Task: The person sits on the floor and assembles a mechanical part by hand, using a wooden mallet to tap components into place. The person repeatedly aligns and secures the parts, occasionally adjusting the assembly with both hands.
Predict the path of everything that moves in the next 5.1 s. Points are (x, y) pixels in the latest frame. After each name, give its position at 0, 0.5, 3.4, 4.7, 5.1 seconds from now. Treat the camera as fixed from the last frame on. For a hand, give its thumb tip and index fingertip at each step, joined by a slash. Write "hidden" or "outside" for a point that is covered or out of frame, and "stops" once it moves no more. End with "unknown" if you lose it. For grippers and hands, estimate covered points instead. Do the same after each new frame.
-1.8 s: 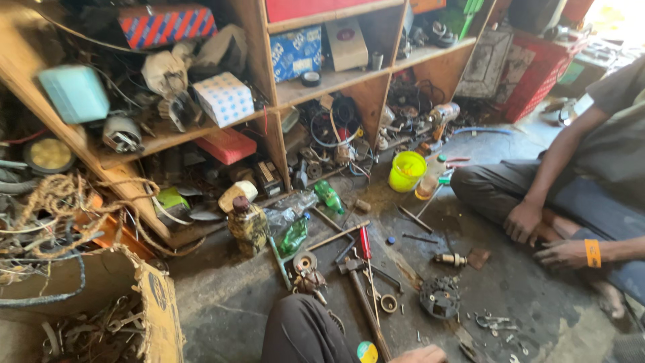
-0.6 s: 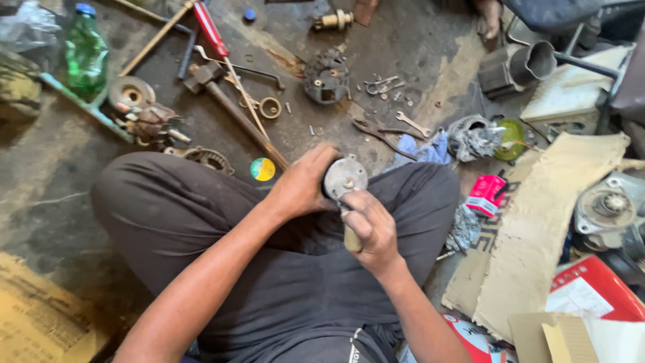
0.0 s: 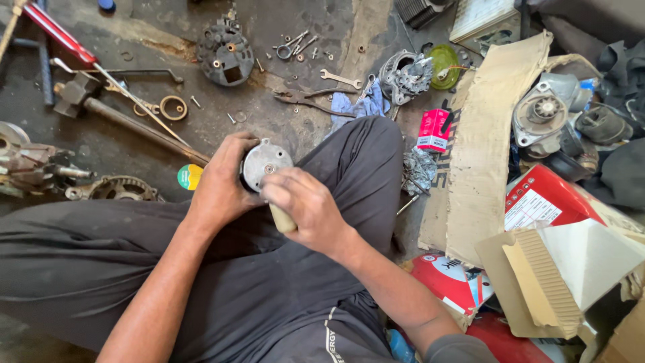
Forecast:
starter motor with round grey end cap: (265, 167) (265, 169) (288, 164) (279, 165) (284, 169)
wooden-handled pick tool: (281, 216) (388, 166) hidden (326, 270) (326, 270)
left hand: (270, 190)/(256, 143) (268, 196)/(256, 143) (289, 190)/(273, 138) (270, 182)/(268, 129) (270, 185)/(273, 134)
right hand: (274, 209)/(266, 190) (351, 146)/(374, 135) (315, 88)/(333, 49) (267, 190)/(281, 133) (265, 194)/(287, 138)

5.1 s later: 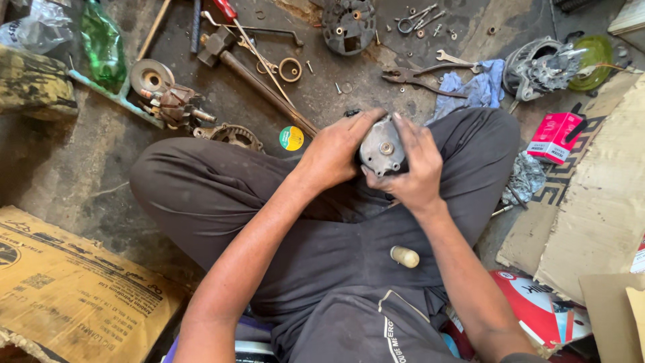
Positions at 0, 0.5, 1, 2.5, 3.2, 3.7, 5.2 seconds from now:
starter motor with round grey end cap: (383, 147) (385, 152) (386, 157) (393, 139) (383, 141) stops
left hand: (362, 160)/(381, 109) (366, 162)/(382, 118) (367, 163)/(383, 121) (376, 164)/(380, 112) (374, 154)/(376, 87) (375, 159)/(380, 91) (374, 154)/(378, 99)
right hand: (360, 167)/(397, 116) (365, 171)/(388, 113) (365, 174)/(388, 119) (382, 163)/(412, 105) (365, 180)/(389, 124) (361, 178)/(390, 129) (358, 165)/(391, 126)

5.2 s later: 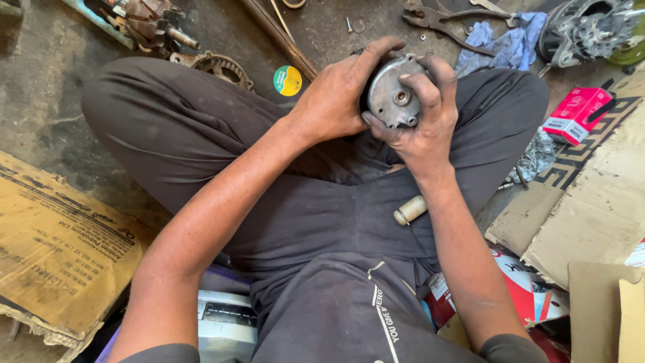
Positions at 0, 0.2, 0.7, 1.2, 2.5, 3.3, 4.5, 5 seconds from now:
wooden-handled pick tool: (410, 211) (410, 211) (410, 211) (410, 211) (388, 114) (394, 124) (383, 96) (380, 100)
rusty metal pliers: (441, 22) (441, 22) (441, 22) (441, 22) (441, 22) (441, 22) outside (426, 139)
left hand: (381, 111)/(397, 41) (382, 110)/(397, 48) (378, 110)/(394, 50) (376, 126)/(388, 56) (384, 138)/(394, 64) (385, 139)/(404, 57) (384, 131)/(392, 60) (385, 130)/(395, 66)
right hand: (362, 121)/(407, 77) (361, 118)/(409, 76) (361, 120)/(406, 78) (407, 205)/(425, 159) (380, 136)/(395, 114) (382, 138)/(406, 121) (486, 32)/(510, 1) (450, 180)/(437, 168)

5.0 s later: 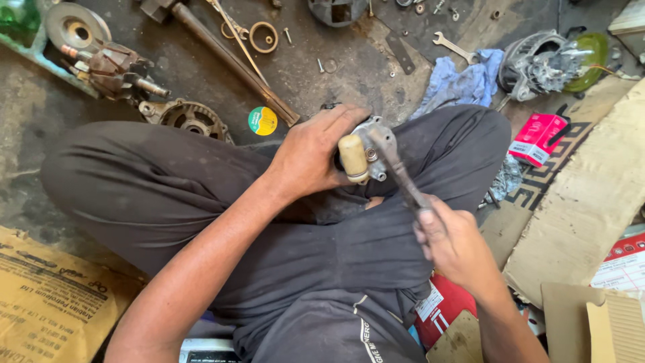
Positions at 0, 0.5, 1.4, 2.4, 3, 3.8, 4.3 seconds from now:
starter motor with round grey end cap: (369, 149) (366, 145) (368, 142) (380, 157) (366, 155) (369, 159) (379, 148)
wooden-handled pick tool: (353, 158) (352, 153) (353, 150) (371, 168) (364, 175) (361, 178) (385, 161)
rusty metal pliers: (401, 176) (401, 169) (443, 157) (431, 235) hidden hidden (417, 222)
left hand: (361, 171)/(367, 113) (362, 168)/(364, 108) (361, 166)/(362, 108) (367, 183)/(369, 93) (344, 160)/(358, 86) (344, 147)/(352, 129) (355, 140)/(365, 117)
right hand: (426, 215)/(413, 200) (423, 213)/(423, 193) (433, 203)/(433, 181) (442, 251)/(460, 228) (351, 184)/(391, 130) (352, 180)/(388, 131) (368, 170)/(406, 116)

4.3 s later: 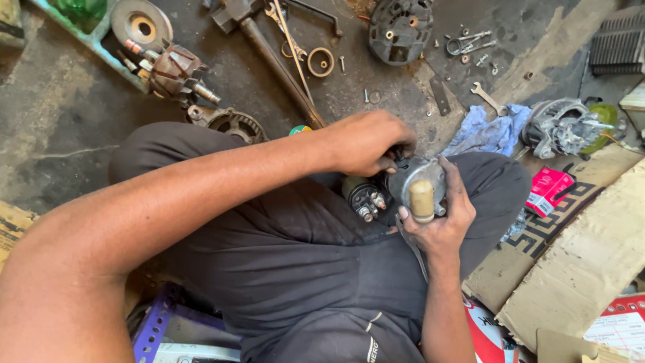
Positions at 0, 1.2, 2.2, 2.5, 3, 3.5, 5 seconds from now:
starter motor with round grey end cap: (413, 185) (412, 187) (399, 177) (387, 183) (403, 182) (406, 175) (416, 171)
wooden-handled pick tool: (421, 200) (414, 196) (393, 180) (378, 191) (407, 184) (440, 189) (429, 213)
left hand: (390, 172)/(404, 153) (385, 163)/(401, 153) (379, 203)/(400, 147) (375, 204)/(394, 156) (386, 197)/(414, 139) (394, 206)/(419, 139) (398, 199)/(415, 162)
right hand: (399, 203)/(443, 159) (394, 202)/(434, 155) (371, 195)/(426, 158) (381, 229)/(430, 177) (389, 202)/(416, 162) (411, 209)/(441, 180) (401, 230)/(408, 212)

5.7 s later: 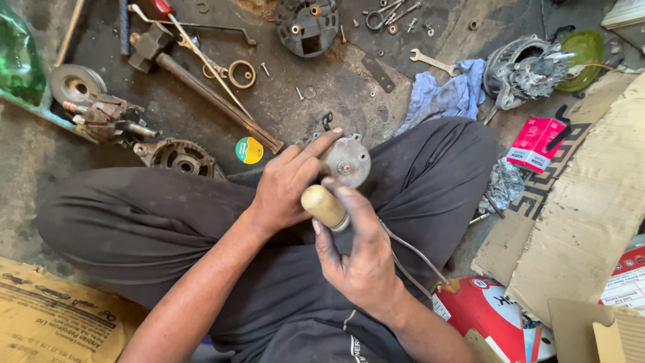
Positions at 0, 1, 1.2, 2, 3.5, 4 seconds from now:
wooden-handled pick tool: (324, 208) (386, 194) (361, 187) (288, 224) (418, 126) (383, 110)
left hand: (334, 185)/(322, 172) (348, 194)/(333, 144) (349, 195)/(334, 143) (333, 185)/(332, 138) (349, 189)/(335, 136) (348, 190)/(336, 135)
right hand: (316, 222)/(336, 189) (383, 189)/(417, 163) (365, 188)/(389, 161) (299, 228)/(273, 201) (433, 114)/(418, 102) (440, 47)/(441, 35)

